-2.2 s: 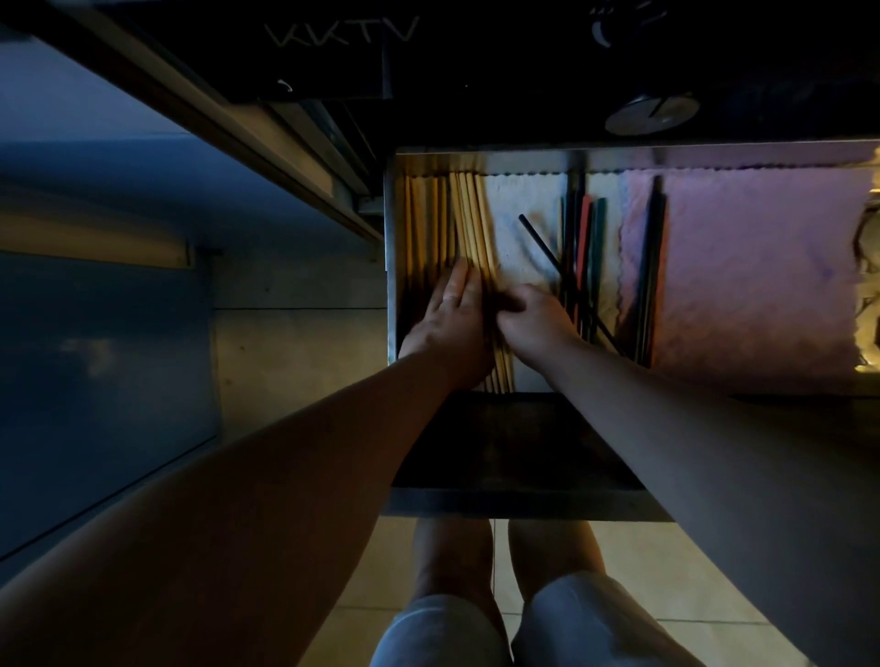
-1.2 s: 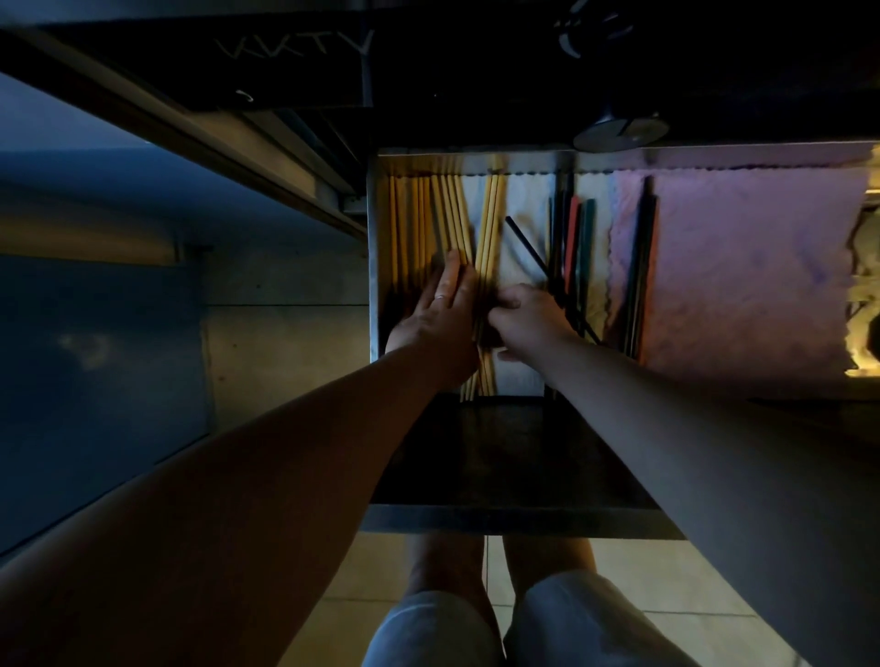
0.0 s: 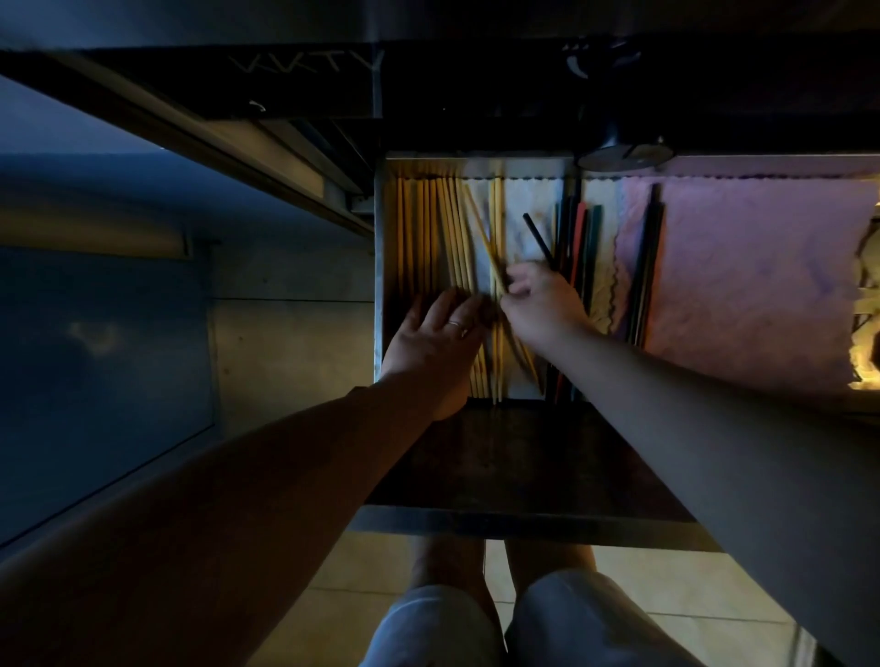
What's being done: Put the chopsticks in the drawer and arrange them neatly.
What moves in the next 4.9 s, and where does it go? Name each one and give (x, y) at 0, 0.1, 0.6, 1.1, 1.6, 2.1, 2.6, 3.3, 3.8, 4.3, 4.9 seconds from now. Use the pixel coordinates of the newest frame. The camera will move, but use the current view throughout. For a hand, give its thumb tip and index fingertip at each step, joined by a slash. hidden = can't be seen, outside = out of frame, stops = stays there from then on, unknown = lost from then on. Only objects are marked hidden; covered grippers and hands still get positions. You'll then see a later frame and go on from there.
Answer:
bunch of wooden chopsticks: (440, 275) (440, 275) (436, 275) (434, 275) (428, 277) stops
left hand: (461, 368)/(494, 307) (457, 368)/(497, 313) (455, 345)/(486, 281) (432, 364)/(439, 303) (416, 367)/(433, 309) (410, 374)/(424, 323) (418, 368)/(435, 310) (442, 359)/(451, 292) (438, 360)/(446, 286) (449, 367)/(464, 288) (444, 362)/(459, 287)
right hand: (505, 292)/(507, 265) (503, 293)/(506, 266) (499, 293)/(500, 269) (474, 291)/(477, 278) (465, 297)/(480, 282) (459, 298)/(477, 280) (446, 304)/(458, 294) (460, 310)/(466, 290) (473, 300)/(476, 292) (493, 287)/(481, 284) (521, 291)/(526, 279)

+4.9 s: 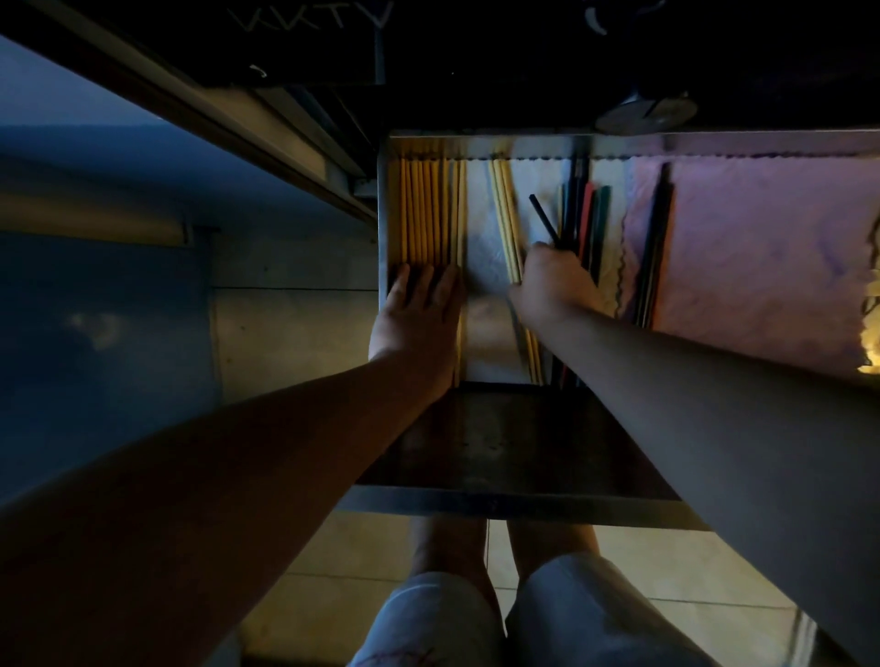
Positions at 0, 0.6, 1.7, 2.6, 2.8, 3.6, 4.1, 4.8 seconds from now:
small bunch of pale wooden chopsticks: (518, 270) (486, 272) (469, 268) stops
short wooden chopstick: hidden hidden hidden (555, 282) (549, 286) (553, 294) (532, 276) (498, 286)
black chopstick: (569, 267) (569, 267) (569, 267) (638, 275) stops
pair of black chopsticks: (571, 257) (571, 257) (571, 257) (564, 272) (551, 272) (555, 265) (548, 270) (548, 270)
left hand: (449, 347)/(464, 270) (451, 348)/(467, 273) (464, 338)/(485, 270) (565, 301)/(549, 310) (544, 304)/(539, 312) (573, 293)/(560, 295) (535, 282)/(525, 298) (483, 292)/(472, 269)
right hand: (527, 274)/(532, 263) (476, 289)/(488, 294) (524, 271)/(515, 270) (610, 301)/(604, 291) (605, 303)/(599, 293) (597, 303)/(589, 299) (592, 311)/(584, 304) (590, 308)/(580, 299)

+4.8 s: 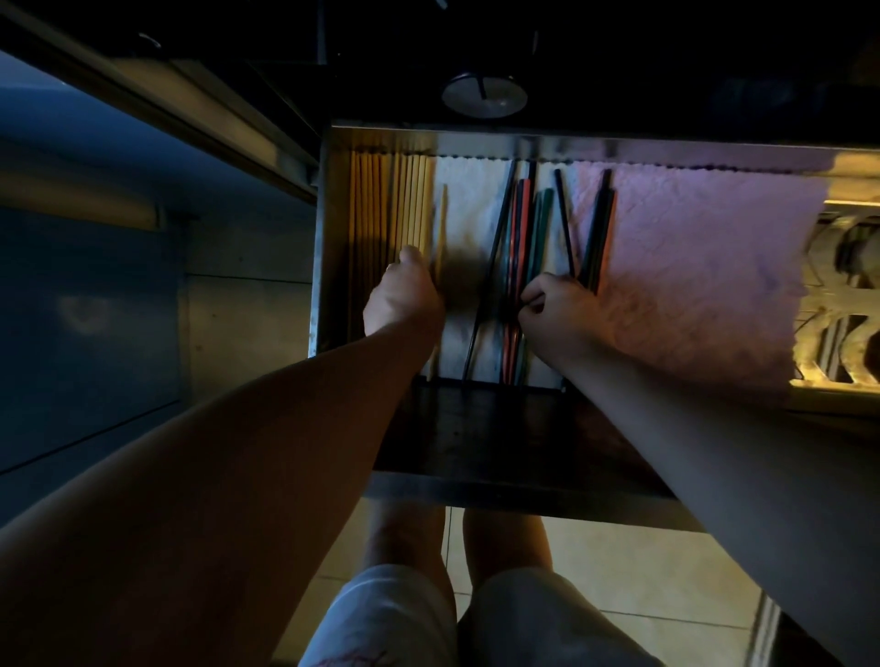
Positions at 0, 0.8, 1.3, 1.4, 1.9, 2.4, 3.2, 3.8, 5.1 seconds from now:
black chopstick: (572, 274) (576, 273) (599, 272) (600, 271) (602, 269) (602, 269) (618, 261) (640, 259) (660, 271)
pair of black chopsticks: (488, 270) (497, 268) (497, 270) (505, 272) (516, 268) (525, 269) (484, 274) (488, 274) (500, 279)
orange-red chopsticks: (604, 285) (604, 285) (604, 285) (604, 285) (604, 285) (604, 285) (604, 285) (604, 285) (632, 289)
left hand: (425, 286)/(415, 263) (501, 285)/(491, 276) (512, 285)/(504, 277) (518, 282)/(512, 276) (523, 273)/(516, 262) (537, 263)/(516, 261) (511, 282)/(499, 270) (496, 271)/(504, 269) (508, 278)/(524, 285)
right hand: (527, 307)/(519, 298) (545, 298)/(540, 284) (583, 287)/(577, 264) (584, 284)/(581, 264) (582, 280)/(588, 259) (582, 288)/(581, 277) (588, 266)/(612, 236) (651, 241)/(671, 229) (639, 257)/(644, 264)

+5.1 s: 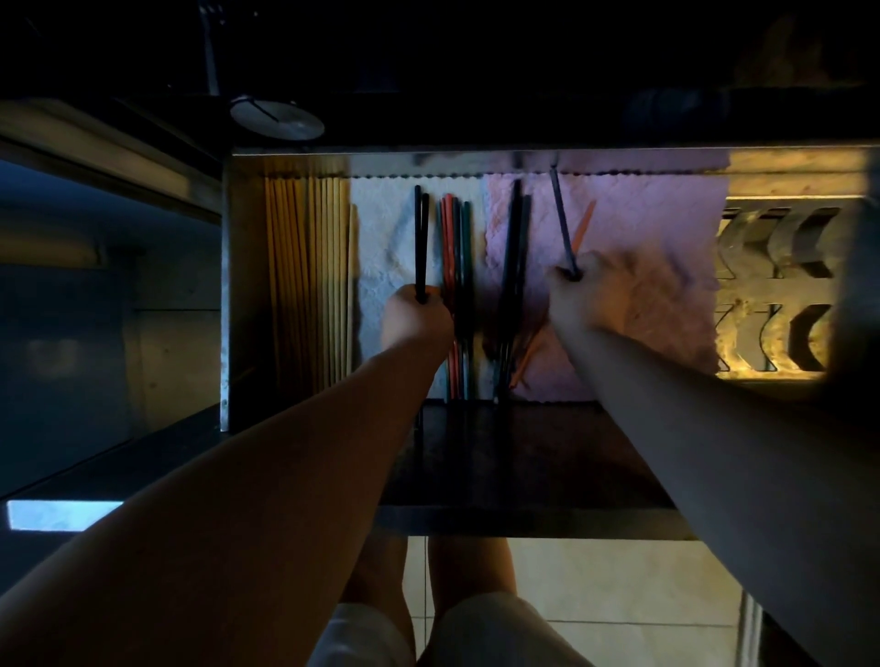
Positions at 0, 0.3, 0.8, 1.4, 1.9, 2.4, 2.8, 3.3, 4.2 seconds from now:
black chopstick: (575, 275) (538, 279) (536, 276) (405, 283) (387, 283) (371, 282) (371, 280) (377, 283) (396, 282)
pair of black chopsticks: (421, 294) (421, 294) (398, 295) (369, 287) stops
black chopstick: (509, 287) (508, 284) (531, 279) (398, 283) (375, 283) (357, 282) (359, 280) (363, 283) hidden
left hand: (427, 293)/(445, 298) (429, 292)/(438, 289) (402, 288)/(414, 292) (371, 319)/(369, 304) (349, 315)/(340, 293) (334, 347)/(360, 266) (337, 349)/(360, 271) (368, 313)/(371, 273) (397, 311)/(382, 274)
right hand: (553, 263)/(561, 269) (511, 273)/(516, 280) (524, 254)/(512, 272) (390, 280)/(399, 274) (386, 282)/(387, 288) (380, 268)/(375, 264) (394, 270)/(395, 262) (417, 294)/(412, 284) (432, 292)/(425, 291)

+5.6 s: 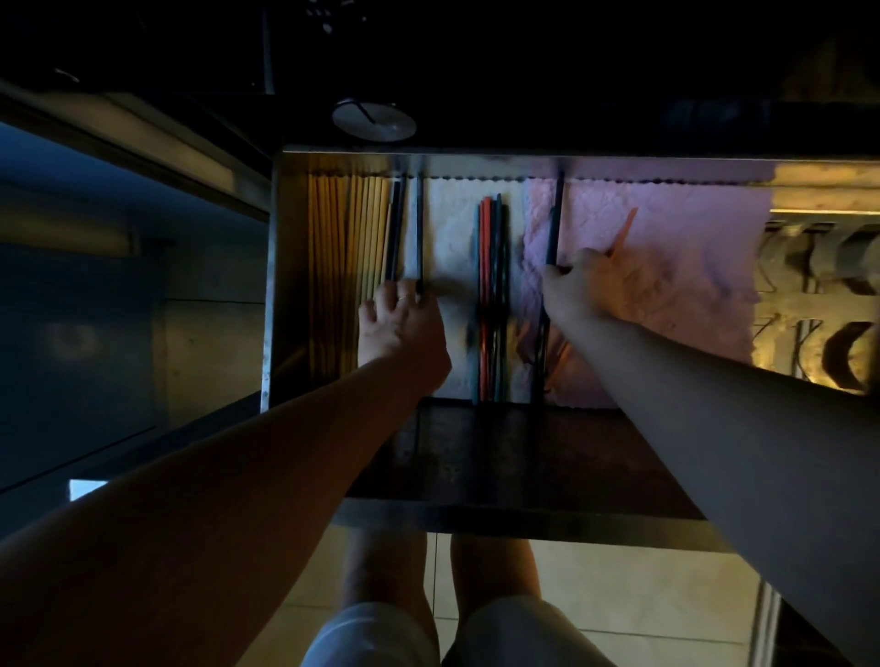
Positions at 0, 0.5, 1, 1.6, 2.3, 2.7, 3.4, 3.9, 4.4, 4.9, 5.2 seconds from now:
black chopstick: (419, 282) (396, 282) (398, 282) (398, 282) hidden hidden hidden hidden hidden hidden hidden
black chopstick: hidden (446, 294) (406, 283) (402, 288) (402, 288) (402, 288) (402, 288) hidden hidden hidden hidden
light blue chopsticks: (476, 300) (476, 300) (476, 300) (476, 300) (460, 294) (495, 293) (503, 282) (441, 293) (419, 302) (426, 301) (428, 302)
dark green chopsticks: (499, 298) (499, 298) (499, 298) (499, 298) (499, 298) (499, 298) (499, 298) (499, 298) (498, 298) (518, 292) (517, 291)
left hand: (430, 337)/(426, 278) (395, 343)/(404, 274) (378, 341)/(385, 265) (459, 319)/(461, 287) (462, 292)/(461, 297) (507, 300)/(500, 299) (512, 278)/(496, 280) (444, 282)/(463, 283) (437, 285)/(440, 290) (440, 285)/(444, 287) (442, 284)/(447, 288)

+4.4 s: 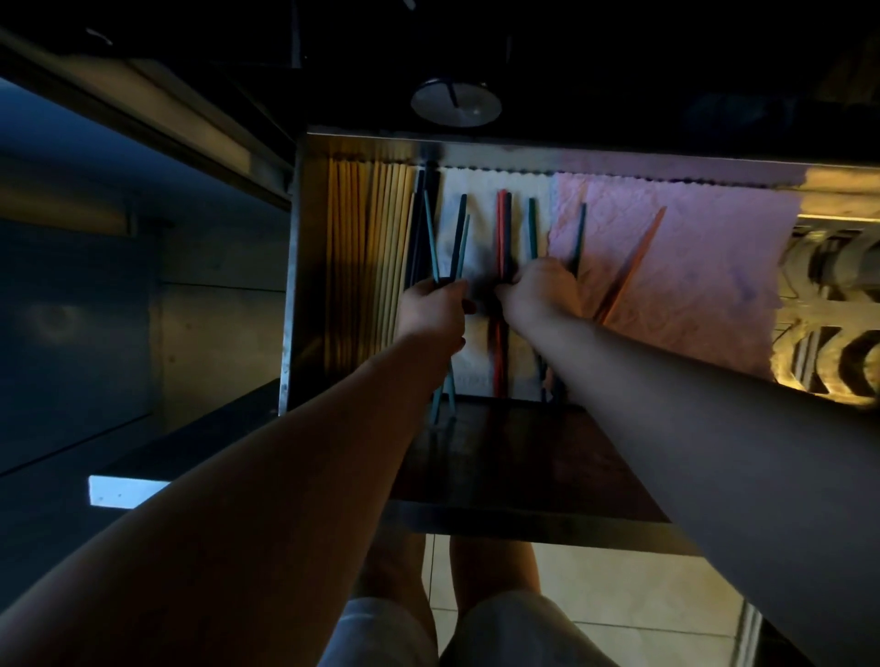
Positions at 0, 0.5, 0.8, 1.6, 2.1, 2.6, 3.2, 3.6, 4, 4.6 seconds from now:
light blue chopsticks: (444, 297) (450, 296) (452, 297) (514, 300) (468, 288) (447, 291) (444, 288) (441, 289) (426, 283) (428, 285)
dark green chopsticks: (520, 294) (542, 289) (541, 288) (613, 289) (596, 283) (492, 293) (462, 285) stops
left hand: (463, 280)/(467, 285) (467, 279)/(469, 282) (468, 279)/(472, 283) (540, 288)/(538, 310) (476, 280)/(486, 275) (450, 298)/(448, 285) (431, 293)/(423, 259) (413, 325)/(457, 258) (407, 329)/(425, 251) (429, 317)/(387, 242)
right hand: (497, 282)/(515, 281) (538, 280)/(548, 270) (539, 277)/(541, 273) (583, 274)/(599, 280) (592, 262)/(586, 271) (476, 272)/(479, 277) (453, 279)/(455, 280) (474, 272)/(483, 262) (470, 275)/(470, 263) (460, 280)/(457, 271)

